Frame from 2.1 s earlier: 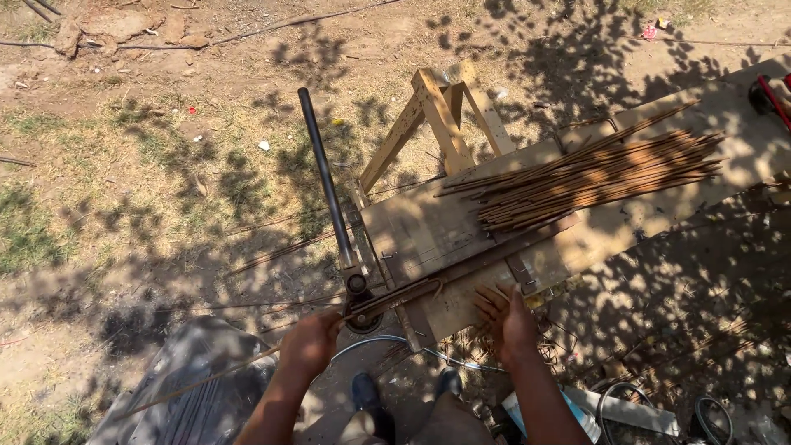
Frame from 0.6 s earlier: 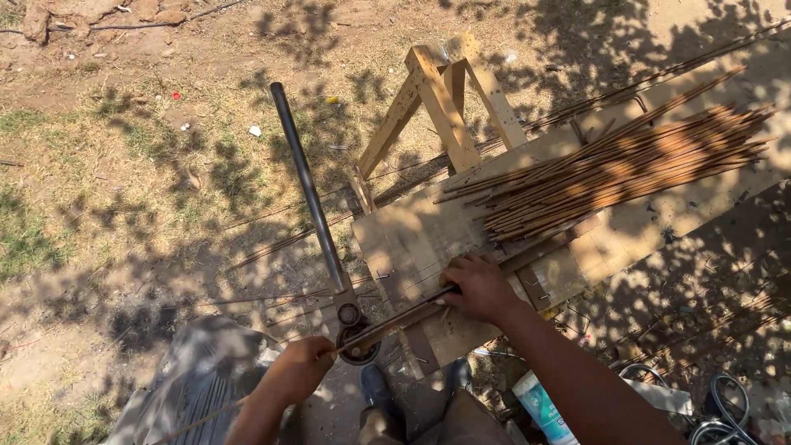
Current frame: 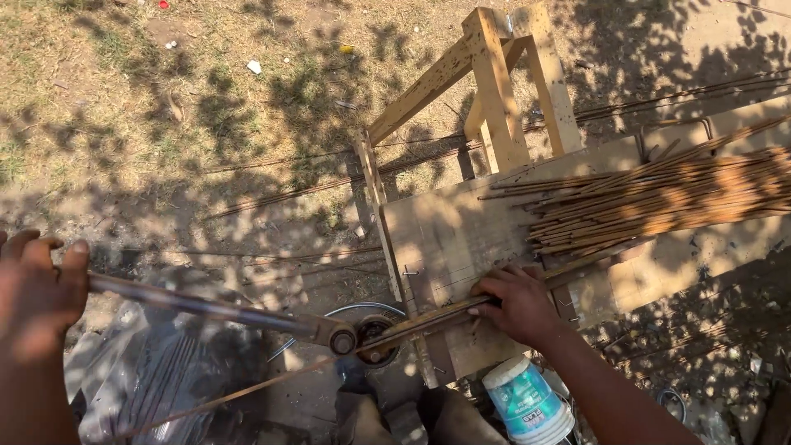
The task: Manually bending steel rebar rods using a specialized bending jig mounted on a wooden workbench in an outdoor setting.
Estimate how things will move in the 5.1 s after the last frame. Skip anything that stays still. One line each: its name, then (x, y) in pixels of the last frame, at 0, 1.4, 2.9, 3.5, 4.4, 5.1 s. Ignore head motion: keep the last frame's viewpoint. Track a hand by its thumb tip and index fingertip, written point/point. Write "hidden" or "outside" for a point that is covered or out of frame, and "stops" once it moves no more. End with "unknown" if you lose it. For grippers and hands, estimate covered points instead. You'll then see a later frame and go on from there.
long steel bending lever: (185, 304) outside (179, 300) (178, 300) (184, 400) outside
thin rusty rebar rod: (309, 367) (382, 379) (320, 347) (333, 354) (335, 377) (394, 413)
left hand: (79, 242)/(58, 242) (426, 422)/(350, 406) (303, 352)/(311, 306) (306, 352)/(308, 301) (116, 443)/outside outside
right hand: (470, 313)/(474, 298) (465, 289)/(468, 264) (428, 384)/(404, 401) (434, 384)/(412, 391) (436, 375)/(414, 392) (435, 396)/(413, 405)

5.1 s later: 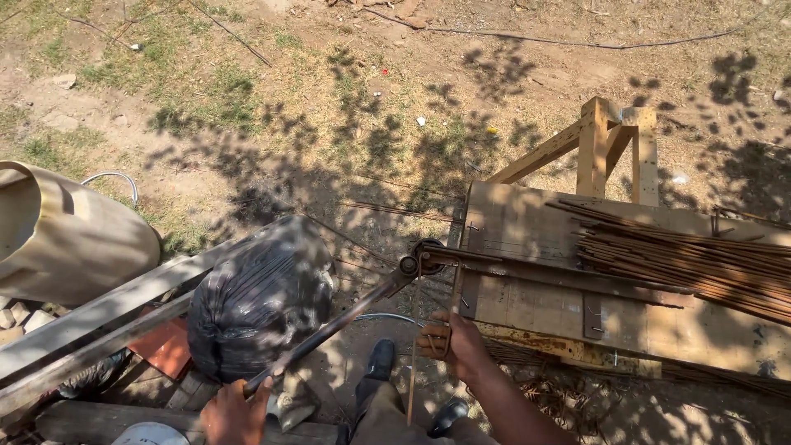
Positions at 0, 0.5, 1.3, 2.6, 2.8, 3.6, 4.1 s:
long steel bending lever: (321, 335) (305, 319) (336, 166) (340, 178) (337, 177) (338, 176) (308, 212)
thin rusty rebar rod: (417, 309) (417, 277) (422, 265) (438, 264) (436, 263) (435, 263) (420, 272)
left hand: (269, 379)/(243, 384) (404, 349)/(388, 287) (393, 247)/(383, 239) (405, 252)/(394, 255) (405, 252)/(395, 254) (401, 254)/(387, 252) (276, 169)/(257, 174)
right hand: (451, 310)/(432, 315) (455, 301)/(444, 307) (473, 275)/(459, 282) (509, 280)/(500, 276) (510, 280)/(500, 278) (509, 281)/(502, 279) (513, 289)/(502, 298)

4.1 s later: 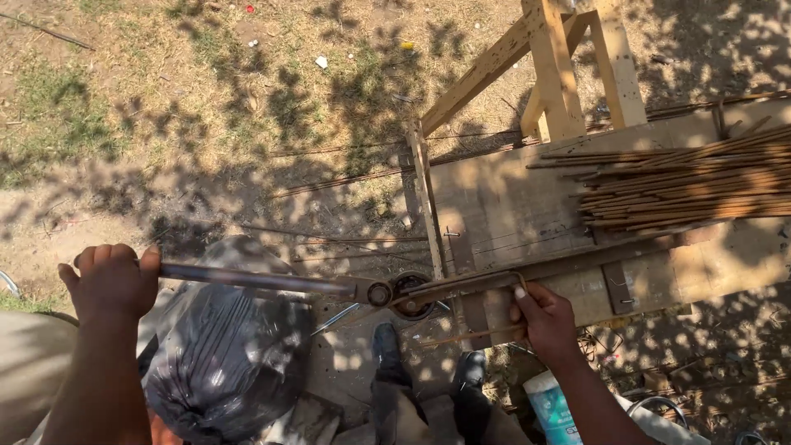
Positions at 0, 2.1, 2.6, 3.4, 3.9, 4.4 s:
long steel bending lever: (229, 278) (205, 317) (214, 285) (223, 228) (253, 216) (271, 238)
thin rusty rebar rod: (402, 309) (451, 311) (448, 304) (426, 305) (410, 306) (411, 327)
left hand: (153, 251)/(129, 264) (246, 313)/(208, 292) (246, 280)/(216, 246) (379, 290)/(376, 262) (379, 307)/(367, 307) (386, 310)/(372, 301)
right hand: (519, 292)/(509, 306) (471, 381)/(487, 339) (448, 367)/(478, 322) unknown

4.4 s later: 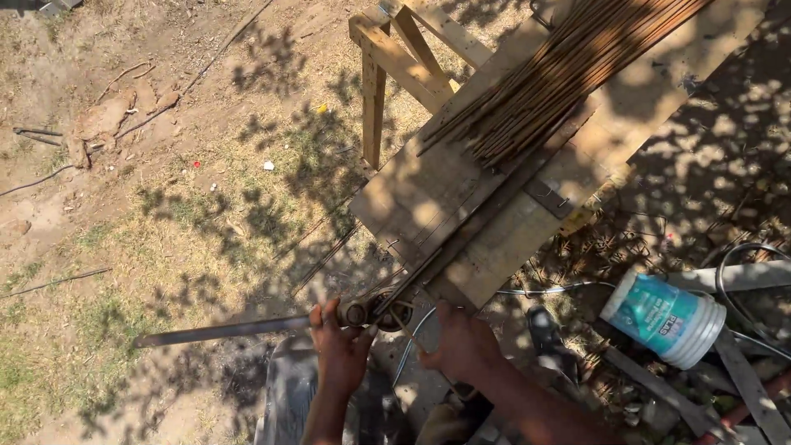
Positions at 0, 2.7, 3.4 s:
long steel bending lever: (247, 329) (316, 444) (300, 407)
thin rusty rebar rod: (408, 328) (420, 338) (562, 316)
left hand: (375, 327)/(368, 327) (331, 422)/(300, 424) (510, 316)/(500, 282)
right hand: (422, 363)/(442, 316) (419, 354)/(434, 313) (551, 275)/(577, 300)

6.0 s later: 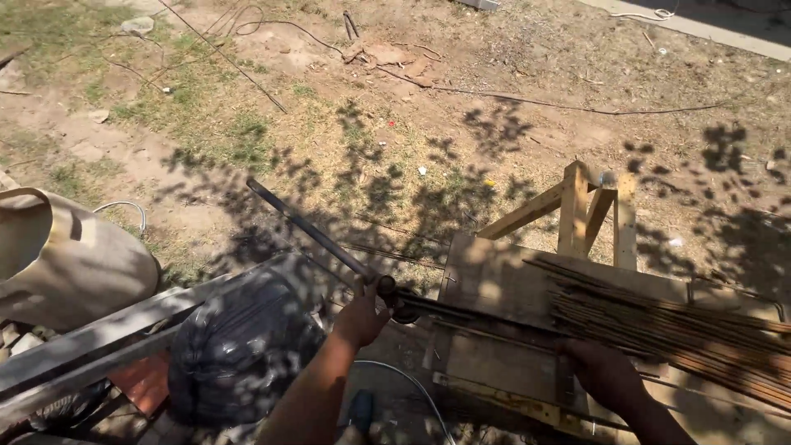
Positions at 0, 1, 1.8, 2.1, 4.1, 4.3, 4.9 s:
long steel bending lever: (315, 232) (315, 232) (315, 232) (315, 232) hidden (259, 343) (362, 195)
thin rusty rebar rod: (426, 318) (331, 286) (392, 300) (387, 300) (451, 317) (463, 321) (428, 355)
left hand: (391, 310)/(378, 280) (405, 299)/(382, 273) (368, 297)/(380, 299) (384, 296)/(376, 302) unknown

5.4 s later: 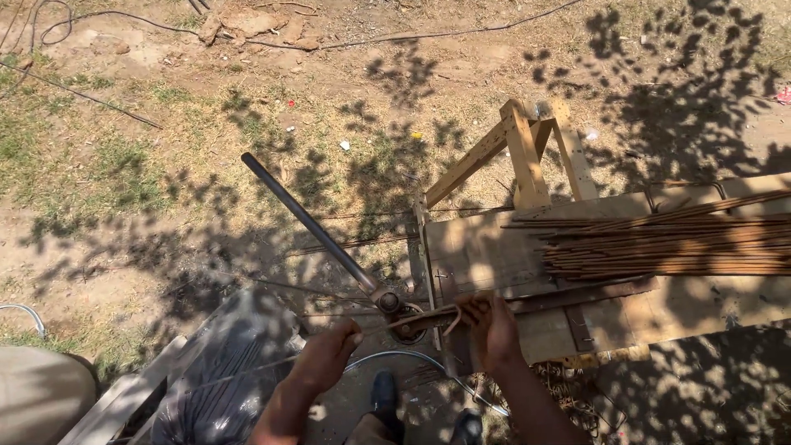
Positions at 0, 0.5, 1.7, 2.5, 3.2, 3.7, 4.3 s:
long steel bending lever: (311, 226) (311, 226) (311, 226) (311, 226) (255, 319) outside outside
thin rusty rebar rod: (340, 339) (332, 338) (360, 327) (366, 329) (348, 363) (419, 381) (408, 352)
left hand: (359, 337)/(354, 344) (384, 325)/(372, 338) (386, 324)/(380, 336) (388, 324)/(384, 330) (178, 297)/(176, 310) outside (426, 385)/(376, 347)
right hand: (499, 295)/(475, 300) (603, 314)/(574, 306) (585, 329)/(567, 329) (482, 310)/(502, 296) (492, 308)/(507, 296) (483, 294)/(500, 280) (483, 296)/(498, 269)

